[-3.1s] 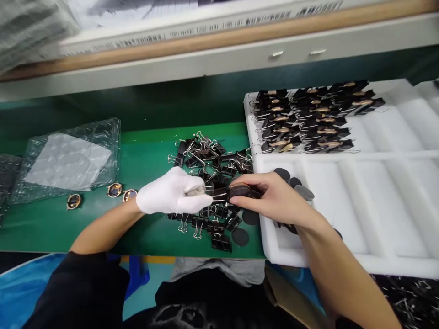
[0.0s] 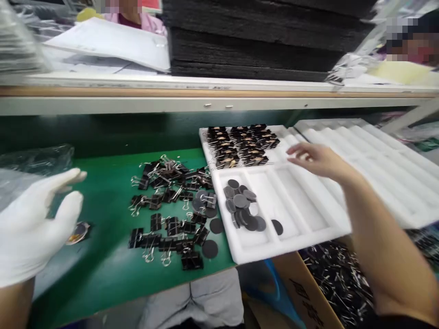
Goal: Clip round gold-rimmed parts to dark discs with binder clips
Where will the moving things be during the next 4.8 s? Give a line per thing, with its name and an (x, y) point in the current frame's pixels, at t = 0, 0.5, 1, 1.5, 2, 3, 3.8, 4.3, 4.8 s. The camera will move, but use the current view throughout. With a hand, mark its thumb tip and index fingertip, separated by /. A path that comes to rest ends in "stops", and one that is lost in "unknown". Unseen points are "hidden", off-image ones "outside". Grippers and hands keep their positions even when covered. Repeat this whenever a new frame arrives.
round gold-rimmed part: (80, 232) (80, 232) (80, 232) (80, 232) (102, 220) (108, 228) (118, 229) (122, 228) (120, 211)

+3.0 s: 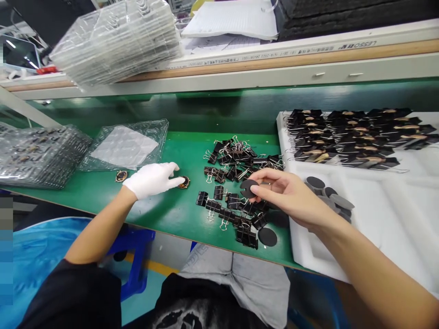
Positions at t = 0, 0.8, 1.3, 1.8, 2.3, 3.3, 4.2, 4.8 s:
round gold-rimmed part: (184, 182) (190, 185) (192, 186) (194, 172) (257, 166) (272, 159) (260, 178) (273, 171)
dark round disc: (249, 188) (246, 190) (246, 192) (245, 189) (260, 171) (278, 162) (261, 183) (275, 173)
black binder clip: hidden hidden hidden hidden hidden hidden (247, 172) (258, 173)
left hand: (184, 180)/(178, 171) (187, 176)/(183, 177) (186, 179)/(181, 182) (189, 169)/(189, 161) (249, 161)/(249, 148) (212, 180)/(203, 171) (248, 183)/(219, 177) (243, 176)/(219, 174)
right hand: (248, 187)/(248, 184) (244, 190)/(246, 186) (244, 192)/(245, 187) (243, 192)/(243, 186) (260, 171)/(274, 167) (274, 159)/(277, 159) (252, 187)/(252, 180) (272, 170)/(272, 163)

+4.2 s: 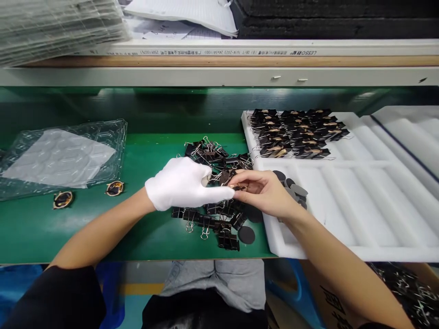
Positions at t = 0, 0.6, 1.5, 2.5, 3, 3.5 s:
round gold-rimmed part: (237, 186) (248, 177) (249, 175) (239, 189) (245, 167) (241, 164)
dark round disc: (238, 189) (249, 176) (251, 176) (241, 192) (247, 168) (243, 168)
black binder clip: (223, 178) (233, 178) (255, 164) (250, 182) (260, 163) (257, 165)
left hand: (225, 189)/(194, 187) (219, 184)/(194, 185) (187, 153)/(167, 163) (232, 185)/(209, 184) (234, 182)/(206, 189) (235, 178)/(207, 188)
right hand: (229, 195)/(229, 187) (247, 174)/(245, 167) (249, 175)/(248, 167) (234, 203)/(240, 182) (242, 170)/(249, 161) (240, 170)/(248, 163)

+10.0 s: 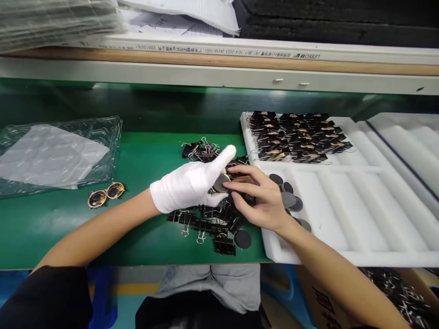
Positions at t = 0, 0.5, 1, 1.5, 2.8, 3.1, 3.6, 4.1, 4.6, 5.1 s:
round gold-rimmed part: (221, 181) (233, 173) (229, 180) (236, 178) (240, 184) (241, 189) (250, 175) (238, 193) (239, 198) (242, 183)
dark round disc: (222, 183) (234, 174) (230, 182) (237, 179) (243, 185) (243, 190) (251, 176) (241, 196) (239, 203) (243, 186)
black binder clip: hidden hidden hidden hidden (224, 176) (229, 187) (250, 166) (250, 182) (247, 192) (257, 175)
black binder clip: hidden hidden hidden hidden hidden hidden hidden (214, 169) (221, 182) (227, 174)
left hand: (222, 188)/(237, 148) (227, 186)/(220, 177) (225, 180)/(213, 189) (199, 195)/(181, 201) (218, 182)/(189, 183) (218, 192)/(191, 190) (201, 162)/(174, 174) (211, 169)/(188, 184) (228, 196)/(199, 183) (220, 185)/(195, 187)
right hand: (234, 191)/(224, 184) (235, 172)/(231, 171) (226, 186)/(228, 178) (234, 179)/(234, 177) (241, 186)/(236, 180) (238, 190)/(236, 184) (252, 177)/(249, 165) (240, 197)/(243, 182) (231, 209)/(239, 190) (241, 188)/(247, 174)

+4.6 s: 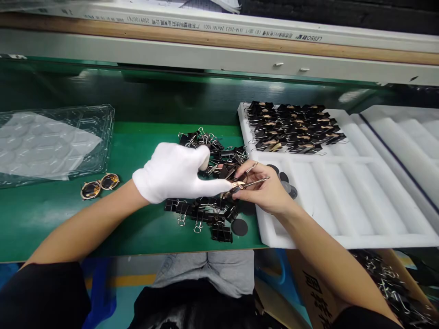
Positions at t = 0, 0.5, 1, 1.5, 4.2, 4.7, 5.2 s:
round gold-rimmed part: (237, 186) (240, 170) (242, 163) (240, 165) hidden hidden hidden
dark round disc: (237, 190) (241, 173) (244, 166) (242, 168) hidden hidden hidden
black binder clip: (245, 179) (255, 162) (258, 158) (257, 161) hidden hidden hidden
black binder clip: (219, 170) (225, 162) (232, 168) (230, 171) hidden hidden hidden
round gold-rimmed part: (91, 190) (91, 190) (91, 190) (91, 190) hidden (57, 206) (98, 196)
left hand: (226, 184)/(197, 172) (218, 173)/(193, 175) (220, 178)/(198, 182) (221, 180)/(198, 182) (93, 176)/(71, 148) (101, 198)/(83, 181) (143, 192)/(122, 156)
right hand: (229, 196)/(237, 178) (239, 175)/(245, 162) (242, 163)/(250, 156) (239, 169)/(248, 160) (321, 204)/(311, 192) unknown

